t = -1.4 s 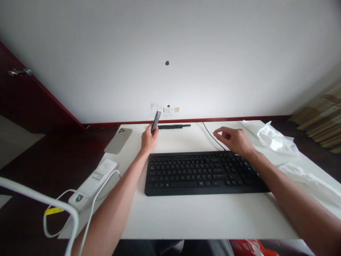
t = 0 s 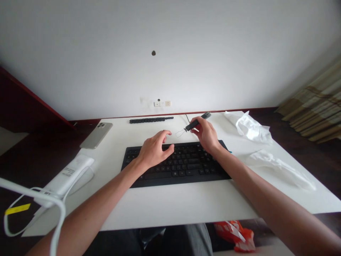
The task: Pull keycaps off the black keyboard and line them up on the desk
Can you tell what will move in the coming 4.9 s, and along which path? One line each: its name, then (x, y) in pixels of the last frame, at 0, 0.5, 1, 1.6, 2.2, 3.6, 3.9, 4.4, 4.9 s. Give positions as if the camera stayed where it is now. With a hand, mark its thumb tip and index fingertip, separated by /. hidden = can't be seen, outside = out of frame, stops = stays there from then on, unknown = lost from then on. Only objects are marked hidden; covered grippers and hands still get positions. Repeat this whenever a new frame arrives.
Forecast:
dark keycap puller with wire loop: (197, 122) (201, 124) (200, 127) (194, 128) (191, 136) (194, 143) (195, 143) (202, 141) (204, 136)
left hand: (172, 146)/(172, 137) (194, 185)/(195, 154) (191, 187)/(193, 160) (192, 186)/(192, 162) (181, 158)/(182, 154) (187, 151)/(192, 150) (186, 151)/(192, 150) (189, 153)/(192, 144) (185, 144)/(182, 126)
right hand: (197, 116)/(192, 123) (199, 119)/(198, 119) (197, 117)/(196, 126) (186, 124)/(192, 132) (182, 132)/(182, 142) (178, 141)/(187, 153) (181, 140)/(188, 153) (187, 133)/(194, 147) (194, 127)/(186, 134)

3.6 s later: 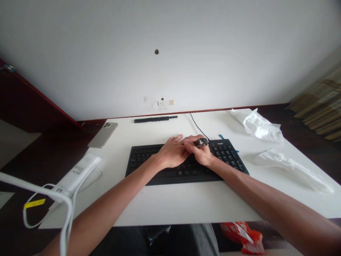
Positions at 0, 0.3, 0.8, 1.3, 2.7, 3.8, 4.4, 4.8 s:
dark keycap puller with wire loop: (198, 143) (200, 142) (207, 140) (209, 135) (144, 126) (139, 124) stops
small black keycap: hidden hidden hidden hidden (189, 138) (185, 134) (171, 123) (170, 120)
left hand: (191, 150)/(196, 149) (191, 150)/(197, 149) (193, 152)/(197, 143) (190, 144)/(186, 125) (149, 122)/(148, 126) (146, 122)/(145, 125) stops
right hand: (183, 141)/(192, 153) (185, 139)/(193, 153) (191, 133)/(199, 146) (199, 126)/(190, 133) (190, 136)/(191, 138) (187, 135)/(187, 136) (174, 123)/(172, 123) (175, 123)/(171, 121)

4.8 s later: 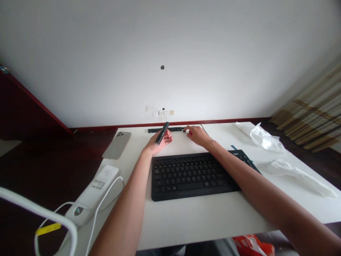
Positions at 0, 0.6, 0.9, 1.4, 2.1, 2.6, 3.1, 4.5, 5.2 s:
dark keycap puller with wire loop: (162, 133) (163, 133) (162, 133) (163, 133) (178, 140) (214, 134) (224, 130) (237, 140) (234, 141)
left hand: (168, 131)/(167, 135) (168, 131)/(168, 135) (167, 131)/(168, 135) (168, 131)/(167, 135) (182, 137)/(175, 144) (195, 141)/(192, 148) (197, 140)/(198, 144) (233, 193)/(221, 160) (233, 195)/(221, 160)
right hand: (190, 134)/(185, 131) (189, 133)/(184, 130) (189, 133)/(184, 129) (191, 132)/(185, 128) (192, 150)/(188, 135) (209, 138)/(204, 136) (221, 129)/(215, 131) (230, 132)/(232, 141) (227, 135)/(234, 143)

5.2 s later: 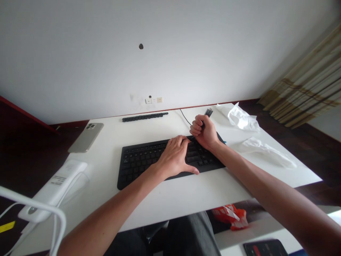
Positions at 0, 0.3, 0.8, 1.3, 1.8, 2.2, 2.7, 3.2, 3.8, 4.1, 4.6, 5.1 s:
left hand: (200, 175)/(192, 144) (200, 175)/(191, 143) (200, 175)/(193, 144) (200, 175)/(193, 143) (200, 174)/(196, 141) (200, 174)/(194, 144) (200, 161)/(195, 143) (192, 153)/(194, 145) (192, 147)/(192, 139) stops
right hand: (196, 117)/(203, 125) (200, 118)/(207, 126) (198, 118)/(205, 126) (193, 115)/(196, 128) (189, 117)/(200, 130) (188, 121)/(195, 128) (188, 122)/(200, 132) (192, 120)/(203, 130) stops

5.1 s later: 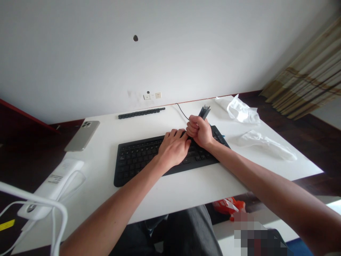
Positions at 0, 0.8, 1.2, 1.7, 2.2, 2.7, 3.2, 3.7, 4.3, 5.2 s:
dark keycap puller with wire loop: (200, 120) (198, 122) (198, 122) (198, 123) (198, 123) (198, 122) (198, 122) (215, 110) (207, 113) (206, 113)
left hand: (189, 141)/(189, 138) (189, 141)/(189, 138) (189, 141)/(188, 137) (189, 141)/(188, 137) (189, 141)/(188, 137) (189, 141)/(188, 137) (190, 141)/(188, 136) (190, 141)/(190, 129) (190, 141)/(188, 138) (190, 139)/(189, 136)
right hand: (188, 117)/(200, 126) (186, 120)/(197, 130) (186, 120)/(197, 130) (185, 120)/(196, 131) (186, 121)/(196, 131) (186, 121)/(196, 131) (185, 121)/(198, 130) (199, 105)/(210, 119) (195, 108)/(205, 119) (195, 107)/(204, 119)

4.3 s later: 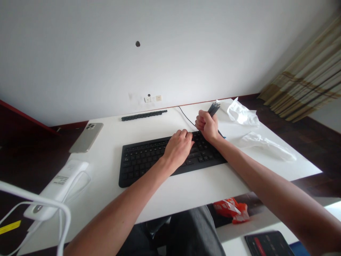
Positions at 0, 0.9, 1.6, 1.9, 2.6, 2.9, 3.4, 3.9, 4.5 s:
dark keycap puller with wire loop: (209, 115) (209, 115) (198, 120) (166, 109) (116, 114) (116, 114) stops
wide black keycap: hidden hidden hidden (184, 136) (185, 129) (174, 118) (170, 120) (169, 119) (166, 115)
left hand: (193, 142)/(191, 140) (193, 140)/(192, 138) (188, 130)/(186, 118) (159, 118)/(160, 115) (118, 120)/(121, 126) stops
right hand: (198, 110)/(207, 121) (197, 110)/(207, 121) (190, 115)/(189, 125) (181, 136)/(182, 131) (184, 130)/(184, 130) (173, 118)/(173, 119) (169, 116)/(168, 117) (171, 119)/(170, 120) (168, 116)/(166, 115)

